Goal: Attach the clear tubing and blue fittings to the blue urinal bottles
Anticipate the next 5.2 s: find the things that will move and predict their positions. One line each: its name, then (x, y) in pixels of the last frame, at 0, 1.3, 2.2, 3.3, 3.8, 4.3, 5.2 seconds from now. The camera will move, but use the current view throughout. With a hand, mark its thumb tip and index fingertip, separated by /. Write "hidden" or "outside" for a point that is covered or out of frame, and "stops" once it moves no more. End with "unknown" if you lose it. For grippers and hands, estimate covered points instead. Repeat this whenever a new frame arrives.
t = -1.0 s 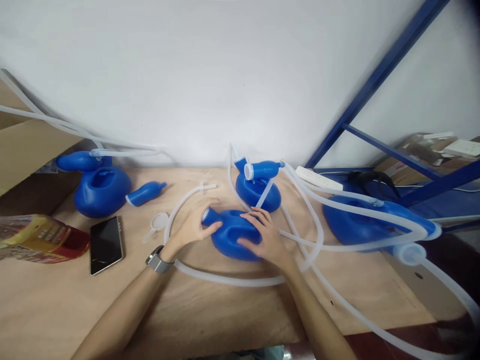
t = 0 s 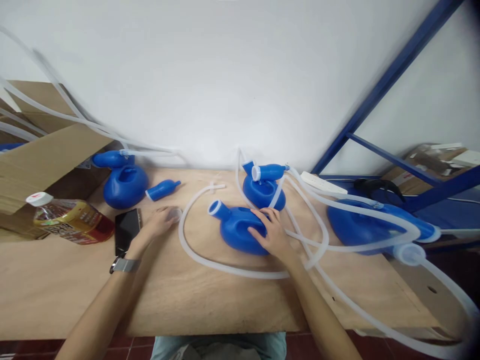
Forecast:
blue urinal bottle: (243, 229) (249, 232) (251, 231) (247, 237) stops
clear tube with screw cap: (255, 275) (255, 287) (249, 301) hidden hidden hidden (247, 326)
right hand: (250, 225)/(249, 210) (268, 227)/(264, 219) (269, 229)/(266, 220) (266, 231)/(263, 223) (266, 232)/(263, 224) (266, 233)/(263, 224) (261, 230)/(263, 223)

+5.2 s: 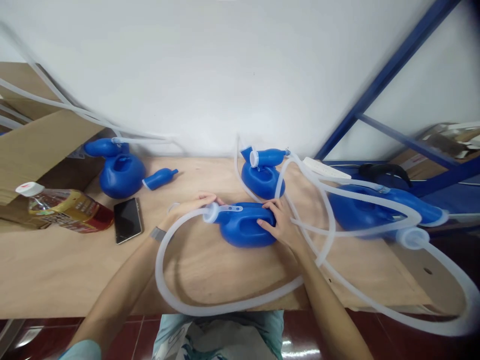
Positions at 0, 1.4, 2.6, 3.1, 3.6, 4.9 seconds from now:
blue urinal bottle: (246, 224) (248, 227) (237, 215) (242, 208) stops
clear tube with screw cap: (244, 307) (257, 325) (262, 299) (259, 302) (258, 301) (258, 275)
blue funnel fitting with handle: (160, 179) (160, 179) (160, 179) (158, 172) (155, 162) (244, 178)
clear cap with strap: (174, 208) (174, 208) (174, 211) (159, 193) (136, 168) (217, 169)
left hand: (219, 193)/(219, 206) (232, 209)/(231, 209) (181, 212)/(178, 210) unknown
right hand: (259, 218)/(262, 210) (232, 213)/(232, 207) (243, 188)/(234, 178) (242, 184)/(234, 173) (244, 184)/(242, 170) (244, 184)/(259, 160)

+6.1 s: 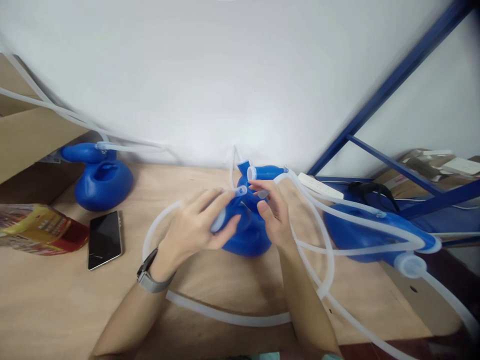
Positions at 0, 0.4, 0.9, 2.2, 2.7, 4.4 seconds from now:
clear tube with screw cap: (259, 321) (260, 322) (261, 324) (258, 328) stops
blue funnel fitting with handle: (234, 210) (241, 217) (240, 215) (220, 210) (208, 211) hidden
clear cap with strap: (218, 220) (232, 215) (226, 210) (191, 207) (164, 212) hidden
left hand: (235, 213)/(237, 195) (245, 219)/(249, 206) (237, 203)/(243, 194) (218, 208)/(215, 190) (201, 207)/(194, 189) unknown
right hand: (257, 199)/(248, 184) (254, 199)/(246, 199) (247, 208)/(244, 205) (257, 205)/(254, 188) (248, 207)/(235, 191) (262, 218)/(249, 217)

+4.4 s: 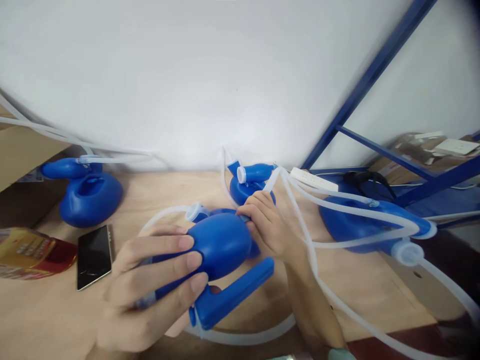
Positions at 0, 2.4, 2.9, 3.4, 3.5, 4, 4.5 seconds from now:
blue urinal bottle: (231, 218) (231, 218) (231, 218) (231, 218) (231, 218) (235, 236) (236, 245)
clear tube with screw cap: (251, 339) outside outside outside outside outside (228, 334)
blue funnel fitting with handle: hidden hidden (190, 218) (173, 211) (164, 211) (173, 235) (219, 211)
clear cap with strap: hidden hidden (140, 245) (128, 236) (103, 233) (169, 221) (198, 215)
right hand: (243, 223)/(233, 222) (224, 210)/(217, 211) (230, 214)/(218, 209) (239, 198)/(232, 197) (247, 191)/(250, 183) (248, 229)/(243, 214) (235, 239)/(237, 226)

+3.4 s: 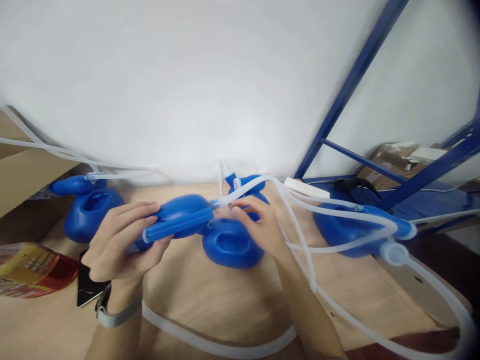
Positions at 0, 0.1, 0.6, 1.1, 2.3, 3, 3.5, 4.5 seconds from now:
blue urinal bottle: (233, 244) (233, 244) (233, 244) (235, 253) (209, 203) stops
clear tube with screw cap: (251, 352) (251, 356) hidden outside (191, 240) stops
blue funnel fitting with handle: (176, 220) (168, 220) (176, 242) (217, 221) (202, 177) stops
clear cap with strap: (138, 242) (119, 238) (173, 229) (198, 225) (188, 178) stops
blue urinal bottle: (90, 213) (90, 213) (90, 213) (90, 213) (106, 215) (225, 321) (227, 294) (236, 297)
blue funnel fitting with handle: (72, 186) (72, 186) (72, 186) (72, 186) (72, 186) (221, 260) (230, 238) (237, 243)
clear tube with screw cap: (34, 145) (34, 145) (34, 145) (34, 145) outside (219, 204) (226, 178) (221, 169)
clear cap with strap: hidden hidden hidden hidden (55, 192) (199, 249) (210, 232) hidden
left hand: (172, 224)/(156, 221) (160, 217)/(150, 213) (174, 263)/(185, 268) (217, 251)/(224, 252) (108, 198)/(96, 197) (234, 290)/(226, 269) (216, 223)/(217, 215) unknown
right hand: (235, 205)/(229, 205) (242, 199)/(245, 192) (246, 236)/(241, 222) (234, 247)/(236, 235) (207, 285)/(203, 252) (234, 275)/(243, 241) (245, 230)/(247, 216) (248, 237)/(253, 220)

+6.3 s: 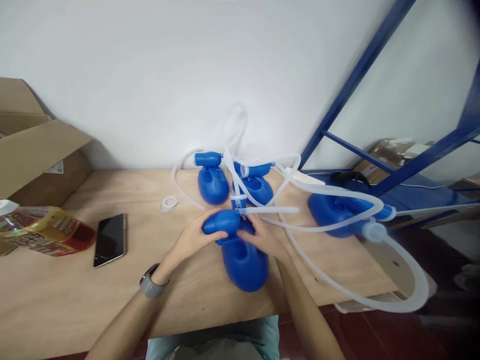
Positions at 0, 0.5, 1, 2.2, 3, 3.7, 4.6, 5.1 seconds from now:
blue urinal bottle: (245, 260) (252, 256) (252, 256) (252, 256) (252, 256) (257, 233) (254, 233) (252, 233)
blue funnel fitting with handle: (222, 223) (218, 230) (221, 230) (195, 273) (159, 228) stops
clear tube with screw cap: (229, 150) (230, 150) (230, 150) (189, 145) (185, 162) (108, 190) (113, 159) (102, 202)
left hand: (227, 233)/(224, 209) (223, 244)/(216, 212) (220, 239)/(225, 221) (187, 258)/(191, 258) (223, 210)/(241, 205) (234, 195)/(235, 204) (172, 169)/(167, 176) (171, 182)/(173, 184)
right hand: (237, 231)/(235, 211) (243, 219)/(239, 219) (249, 218)/(247, 229) (334, 192)/(328, 205) (268, 219)/(262, 214) (248, 226)/(246, 213) (251, 214)/(245, 216) (230, 193)/(227, 194)

